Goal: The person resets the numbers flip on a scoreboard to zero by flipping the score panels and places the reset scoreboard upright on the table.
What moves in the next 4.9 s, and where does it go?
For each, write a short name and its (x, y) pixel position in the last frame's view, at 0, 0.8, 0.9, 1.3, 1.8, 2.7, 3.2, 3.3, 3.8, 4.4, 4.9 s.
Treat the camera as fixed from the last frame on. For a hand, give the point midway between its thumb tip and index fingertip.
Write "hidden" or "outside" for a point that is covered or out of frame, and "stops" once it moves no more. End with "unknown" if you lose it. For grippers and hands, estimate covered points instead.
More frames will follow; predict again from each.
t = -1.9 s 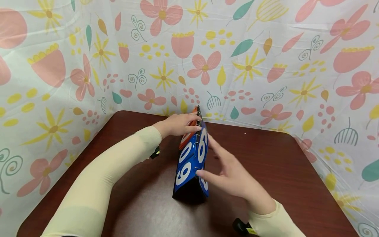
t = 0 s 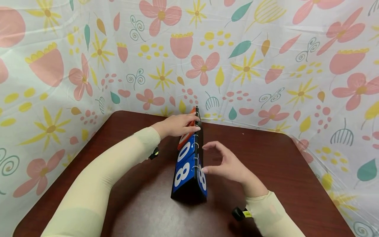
blue score card 8/7: (203, 179) (207, 179) (208, 179) (210, 179) (211, 173) (219, 156) (204, 149) (192, 151) (169, 162) (174, 170) (178, 176)
right hand: (209, 158) (215, 175) (217, 174) (219, 173) (217, 165) (240, 141) (203, 155) (197, 159) (187, 170) (189, 173) (189, 177)

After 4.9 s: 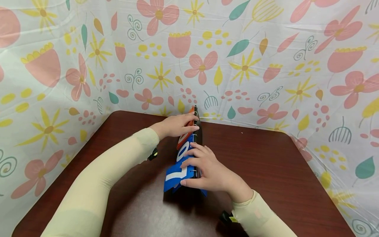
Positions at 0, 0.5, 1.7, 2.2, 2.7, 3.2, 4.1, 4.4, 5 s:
blue score card 7/6: (204, 192) (204, 192) (203, 183) (208, 178) (207, 175) (208, 174) (216, 169) (220, 164) (216, 160)
right hand: (188, 176) (190, 178) (208, 170) (216, 172) (214, 166) (215, 166) (225, 159) (231, 148) (237, 141)

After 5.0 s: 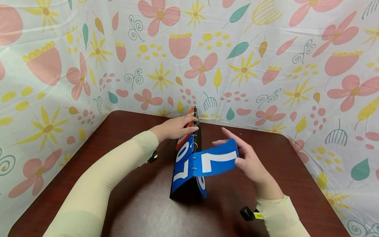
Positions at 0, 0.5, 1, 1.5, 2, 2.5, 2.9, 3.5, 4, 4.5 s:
blue score card 7/6: (217, 160) (215, 156) (211, 156) (206, 156) (196, 158) (196, 158) (195, 159) (171, 161) (178, 176) (179, 176)
right hand: (236, 142) (233, 143) (213, 149) (205, 158) (201, 162) (201, 162) (202, 163) (192, 170) (192, 175) (192, 175)

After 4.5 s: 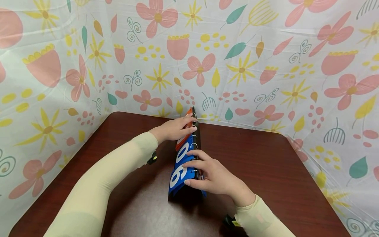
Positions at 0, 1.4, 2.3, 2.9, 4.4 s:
blue score card 6/5: (204, 193) (204, 193) (206, 179) (208, 177) (220, 162)
right hand: (190, 175) (209, 159) (215, 176) (214, 171) (228, 147)

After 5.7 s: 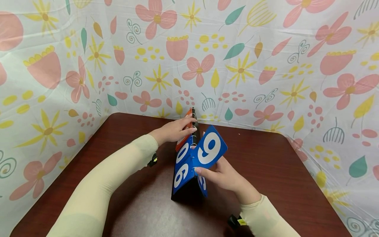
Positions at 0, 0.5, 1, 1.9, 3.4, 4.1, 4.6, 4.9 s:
blue score card 6/5: (209, 149) (190, 153) (181, 176) stops
blue score card 5/4: (203, 184) (203, 184) (203, 184) (203, 184) (205, 180) (208, 179) stops
right hand: (205, 155) (195, 161) (193, 173) (209, 165) (218, 180) (217, 177) (215, 174) (215, 174)

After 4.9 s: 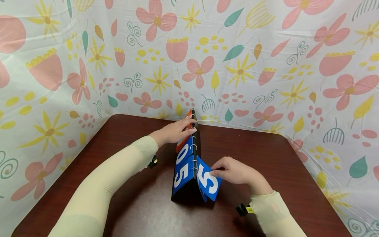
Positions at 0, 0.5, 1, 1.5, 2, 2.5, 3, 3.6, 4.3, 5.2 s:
blue score card 5/4: (208, 178) (212, 177) (218, 173) (217, 159) (215, 159) (204, 152) (185, 147) (169, 164) (176, 171) (184, 179)
right hand: (215, 175) (217, 171) (230, 161) (236, 149) (225, 154) (206, 158) (200, 156) (198, 165) (199, 169) (205, 161)

